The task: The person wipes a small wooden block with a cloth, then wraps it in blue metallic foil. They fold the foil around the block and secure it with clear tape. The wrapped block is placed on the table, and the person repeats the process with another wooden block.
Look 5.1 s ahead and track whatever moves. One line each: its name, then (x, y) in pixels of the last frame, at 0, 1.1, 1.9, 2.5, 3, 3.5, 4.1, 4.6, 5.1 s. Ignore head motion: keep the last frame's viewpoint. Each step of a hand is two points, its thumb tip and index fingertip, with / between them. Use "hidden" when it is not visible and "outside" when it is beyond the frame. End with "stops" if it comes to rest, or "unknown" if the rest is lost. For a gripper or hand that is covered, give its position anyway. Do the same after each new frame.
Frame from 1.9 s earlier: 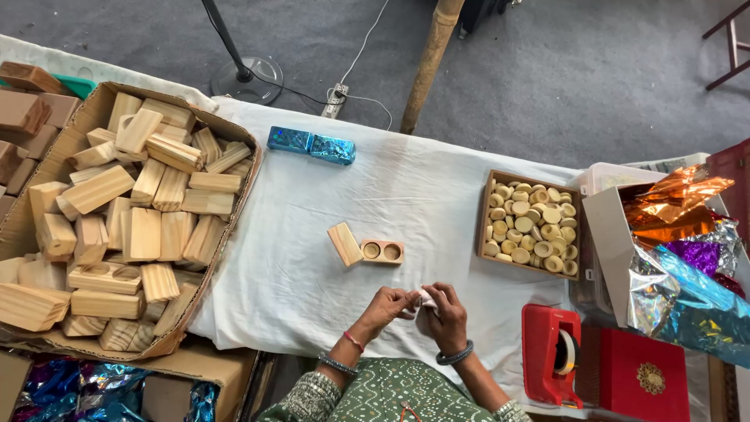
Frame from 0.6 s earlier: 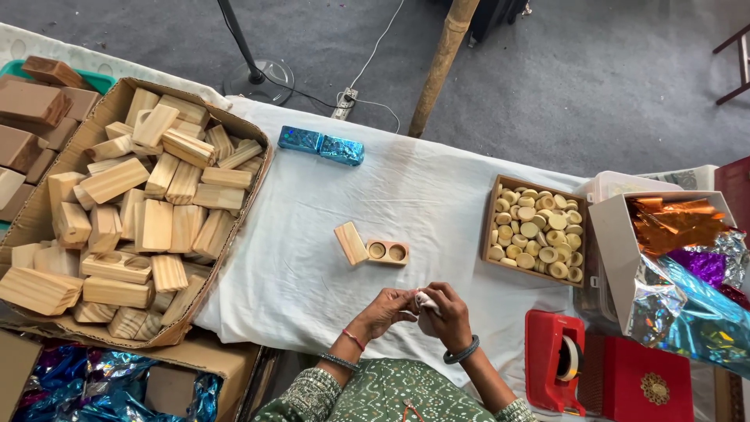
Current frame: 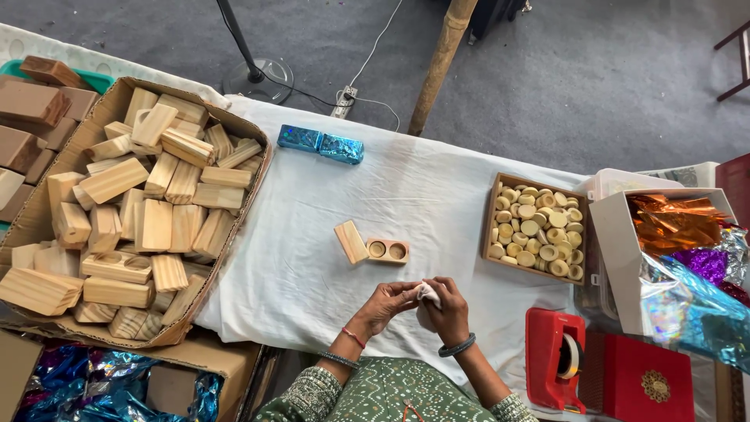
small round wooden cup: (418, 292) (410, 285) (407, 284) (413, 282) (403, 279) (398, 276) (397, 277) (397, 270) (409, 277)
pale pink cloth: (429, 297) (422, 293) (418, 286) (423, 289) (410, 293) (427, 303) (418, 306) (412, 313) (417, 297)
left hand: (413, 290)/(423, 286) (413, 293)/(416, 276) (405, 287)/(407, 284) (407, 280)/(415, 280) (395, 276)/(407, 277) (391, 274)/(399, 265) (391, 275)/(392, 273) (392, 271)/(392, 271) (406, 278)/(404, 277)
right hand: (424, 298)/(425, 279) (419, 300)/(417, 288) (416, 285)/(416, 271) (419, 292)/(419, 279) (407, 293)/(403, 285) (423, 284)/(420, 281) (415, 298)/(417, 287) (411, 297)/(414, 288) (413, 290)/(416, 276)

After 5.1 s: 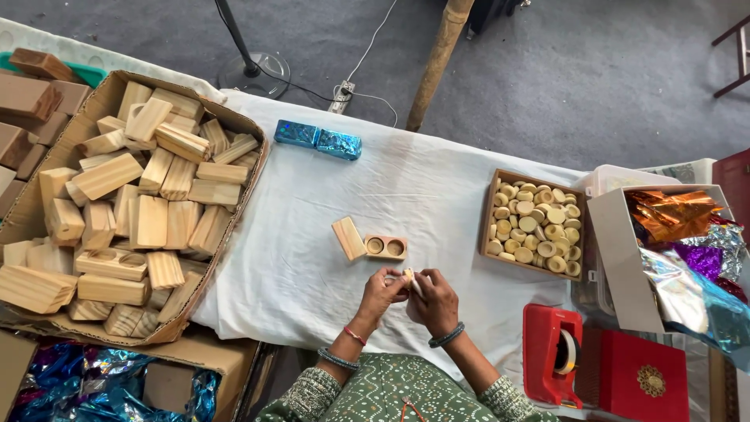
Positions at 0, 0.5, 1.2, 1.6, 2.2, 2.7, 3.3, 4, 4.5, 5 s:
small round wooden cup: (408, 274) (408, 279) (396, 263) (395, 264) (401, 278) (396, 245) (396, 248) (396, 248) hidden hidden
pale pink cloth: (416, 294) (418, 300) (428, 290) (405, 309) (457, 276) (457, 276) (457, 276) (457, 276) (457, 276) (444, 272)
left hand: (405, 276)/(403, 275) (410, 277)/(415, 288) (393, 268)/(400, 266) (393, 268)/(396, 277) (398, 282)/(398, 291) (361, 279)/(363, 277) (359, 244)/(334, 242) (375, 248)/(364, 226) (383, 263)/(388, 236) (374, 264)/(371, 238)
right hand: (412, 288)/(415, 274) (414, 288)/(416, 279) (427, 273)/(428, 266) (404, 300)/(399, 283) (403, 277)/(405, 270) (399, 243)/(401, 240) (399, 266)/(409, 228) (401, 265)/(404, 236) (402, 264)/(408, 229) (442, 285)/(451, 256)

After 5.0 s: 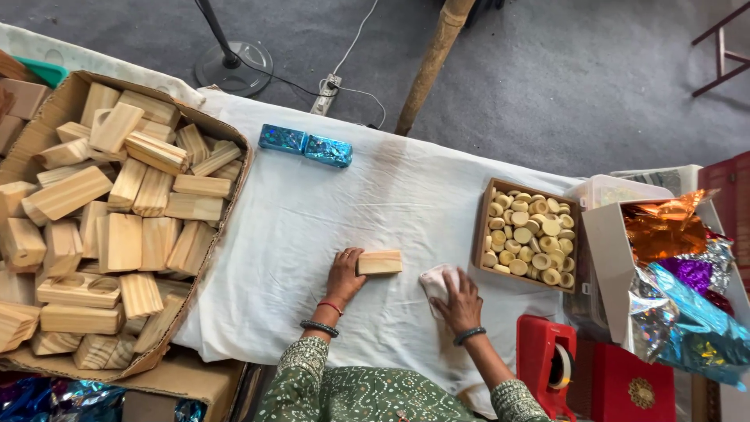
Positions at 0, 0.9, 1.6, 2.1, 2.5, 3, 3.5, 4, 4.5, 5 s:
wooden block box with swivel lid: (379, 263) (377, 265) (380, 264) (382, 265) (387, 272) (390, 276) (391, 281) (385, 279) (387, 281) (378, 279)
pale pink cloth: (437, 285) (392, 258) (419, 261) (370, 284) (430, 254) (372, 279) (419, 267) (423, 300) (414, 290) (411, 292)
left hand: (366, 277)/(362, 249) (366, 277)/(363, 255) (378, 273)/(367, 265) (365, 263)/(370, 256) (377, 283)/(372, 250) (373, 281)/(372, 263) (384, 279)/(381, 271) (372, 274)/(364, 265) (383, 278)/(372, 263) (380, 278)/(377, 267)
right hand: (435, 298)/(444, 268) (395, 268)/(390, 252) (417, 265)/(424, 255) (370, 297)/(364, 282) (427, 260)/(434, 249) (376, 291)/(370, 269) (412, 269)/(412, 256) (410, 304)/(419, 298) (395, 305)/(409, 274) (405, 295)/(411, 275)

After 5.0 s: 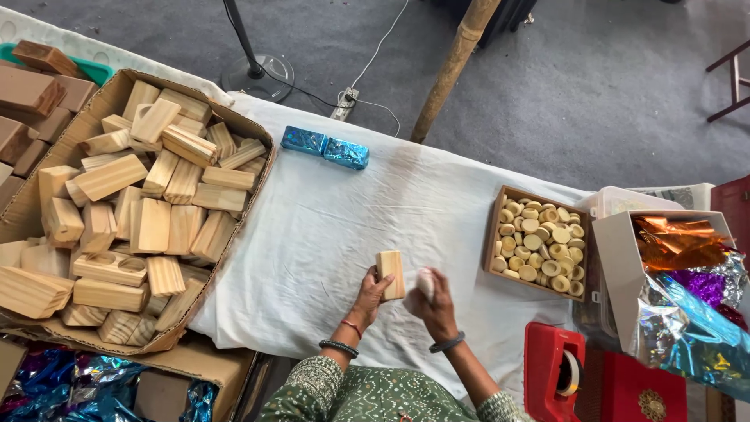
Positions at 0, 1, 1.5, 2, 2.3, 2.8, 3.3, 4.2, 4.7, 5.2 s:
wooden block box with swivel lid: (390, 274) (400, 263) (418, 272) (400, 254) (396, 246) (397, 244) (395, 248) (388, 254) (396, 256) (387, 253)
pale pink cloth: (422, 287) (423, 281) (456, 256) (412, 293) (453, 307) (449, 306) (406, 244) (404, 248) (416, 266) (472, 290)
left hand: (392, 273)/(389, 264) (401, 269)/(400, 261) (401, 267)/(408, 268) (390, 253)/(391, 249) (393, 265)/(389, 237) (383, 266)/(390, 239) (381, 267)/(376, 241) (372, 271)/(371, 247) (373, 266)/(378, 240) (350, 321)/(344, 306)
right hand: (416, 290)/(423, 271) (410, 287)/(419, 277) (445, 256)/(446, 249) (406, 301)/(408, 293) (443, 313)/(447, 308) (438, 315)/(444, 306) (404, 257)/(408, 253) (401, 259)/(403, 246) (412, 272)/(416, 264) (411, 289)/(424, 258)

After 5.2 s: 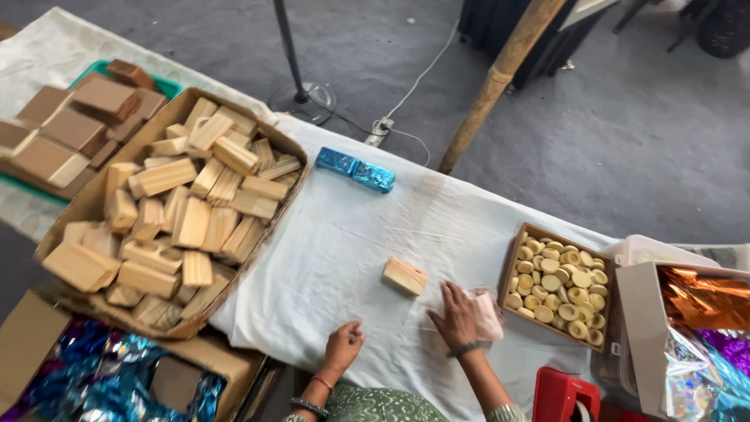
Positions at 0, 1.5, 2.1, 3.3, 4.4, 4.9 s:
blue and silver foil sheet: hidden (169, 367) (166, 360) (282, 308) (379, 297) (378, 303)
left hand: (365, 335)/(361, 320) (179, 370)/(179, 367) (191, 353)/(181, 358) (214, 283)/(215, 275) (332, 293)/(334, 296) (383, 311)/(390, 295)
right hand: (428, 311)/(444, 281) (458, 282)/(474, 274) (455, 284)/(468, 275) (367, 312)/(369, 278) (394, 315)/(396, 305) (402, 327)/(399, 298)

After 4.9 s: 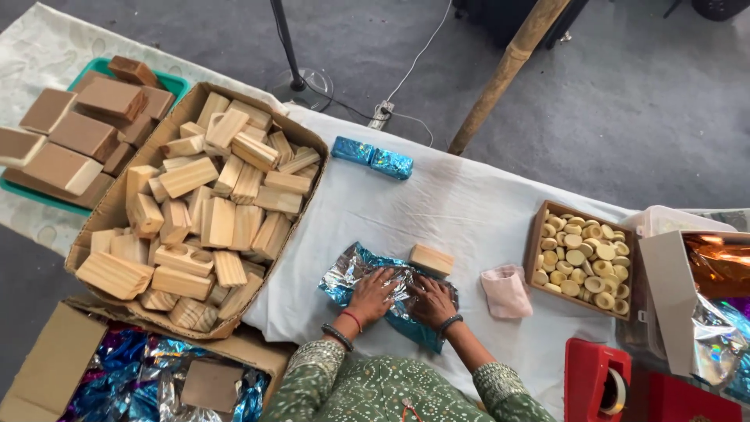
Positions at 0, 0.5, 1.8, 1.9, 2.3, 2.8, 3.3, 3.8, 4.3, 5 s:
wooden block box with swivel lid: (431, 260) (431, 255) (469, 241) stops
blue and silver foil sheet: (387, 291) (392, 291) (396, 271) (396, 271) (406, 269) (404, 277) (400, 278) (392, 275) (390, 274) (396, 273)
left hand: (392, 298)/(397, 282) (394, 309)/(393, 268) (368, 256)/(370, 245) (390, 270)/(395, 264) (403, 282)/(412, 262) (399, 291)/(406, 269) (396, 295)/(401, 272) (389, 290)/(395, 267) (390, 285)/(397, 267) (392, 289)/(403, 260)
right hand: (413, 312)/(407, 284) (439, 272)/(443, 246) (418, 287)/(428, 261) (418, 288)/(427, 262) (413, 288)/(414, 264) (442, 292)/(444, 281) (437, 310)/(438, 292) (465, 259)/(471, 242) (463, 249)/(472, 223) (447, 274)/(450, 263)

